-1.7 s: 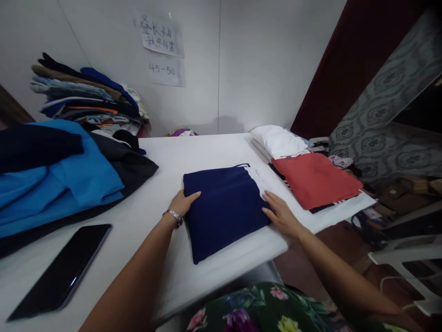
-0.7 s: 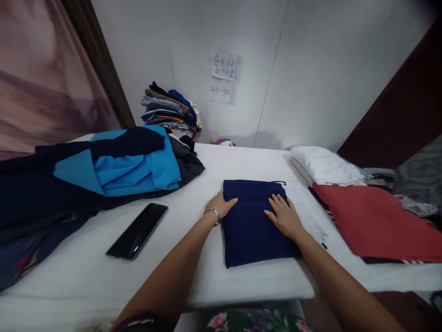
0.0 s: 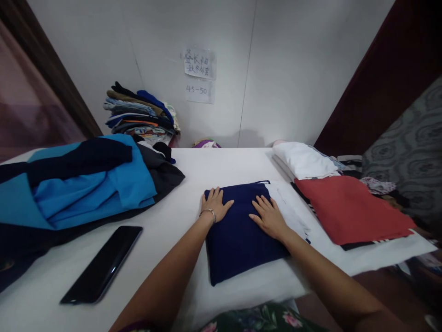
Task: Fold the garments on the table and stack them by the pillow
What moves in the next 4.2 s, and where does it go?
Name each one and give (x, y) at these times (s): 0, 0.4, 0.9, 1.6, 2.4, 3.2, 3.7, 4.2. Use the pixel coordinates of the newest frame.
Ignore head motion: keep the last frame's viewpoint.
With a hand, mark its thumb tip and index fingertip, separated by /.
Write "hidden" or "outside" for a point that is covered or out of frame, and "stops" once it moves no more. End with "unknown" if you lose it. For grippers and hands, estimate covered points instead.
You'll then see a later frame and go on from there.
navy and white folded garment: (247, 229) (249, 231) (244, 229) (242, 221) (245, 220) (365, 174) (349, 203) (341, 201)
left hand: (232, 200)/(222, 191) (232, 200)/(223, 192) (217, 200)/(206, 192) (220, 201)/(221, 205) (220, 202)/(221, 202) (323, 158)/(316, 156) (324, 184)/(311, 181) unknown
right hand: (250, 214)/(252, 200) (258, 199)/(261, 189) (277, 208)/(278, 198) unknown

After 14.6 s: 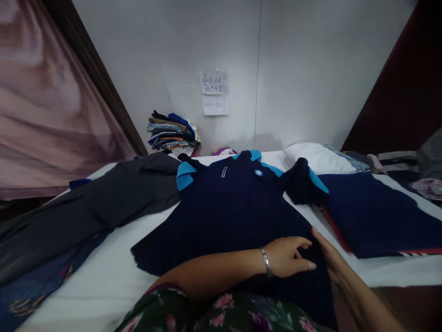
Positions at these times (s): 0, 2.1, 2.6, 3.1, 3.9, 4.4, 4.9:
navy jacket with light blue panels: (235, 221) (243, 222) (243, 223) (243, 225) (246, 225) (241, 222) (239, 224)
left hand: (315, 269)/(315, 248) (207, 177)/(203, 179) (206, 179)/(200, 181) (199, 205)/(192, 198) (223, 291)/(225, 267) (228, 289)/(230, 266) (223, 263)/(226, 258)

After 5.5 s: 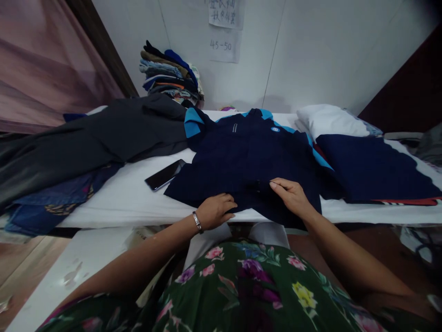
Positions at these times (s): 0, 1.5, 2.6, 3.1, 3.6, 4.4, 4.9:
navy jacket with light blue panels: (247, 164) (246, 168) (242, 176) (240, 170) (237, 172) (249, 174) (238, 176)
left hand: (234, 215)/(238, 208) (244, 227)/(238, 227) (248, 213)/(255, 194) (256, 175)/(259, 174) (254, 172)/(252, 171) (262, 53)/(261, 64) unknown
right hand: (271, 184)/(267, 189) (273, 218)/(261, 220) (321, 179)/(321, 167) (334, 121)/(330, 116) (284, 166)/(278, 163) (310, 186)/(310, 179) (253, 191)/(246, 180)

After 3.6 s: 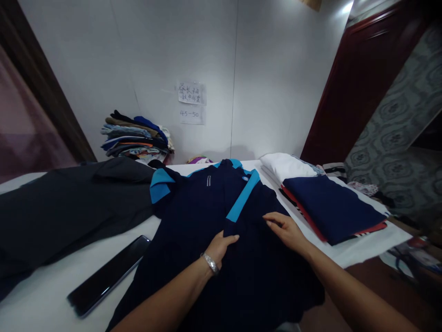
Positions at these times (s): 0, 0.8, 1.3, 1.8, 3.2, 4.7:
navy jacket with light blue panels: (221, 240) (235, 240) (224, 244) (213, 248) (210, 236) (211, 218)
left hand: (241, 236)/(238, 234) (228, 130)/(228, 136) unknown
right hand: (269, 222)/(262, 219) (299, 238)/(296, 227) (245, 265)/(233, 250) (256, 250)/(248, 244) (228, 208)/(230, 196) unknown

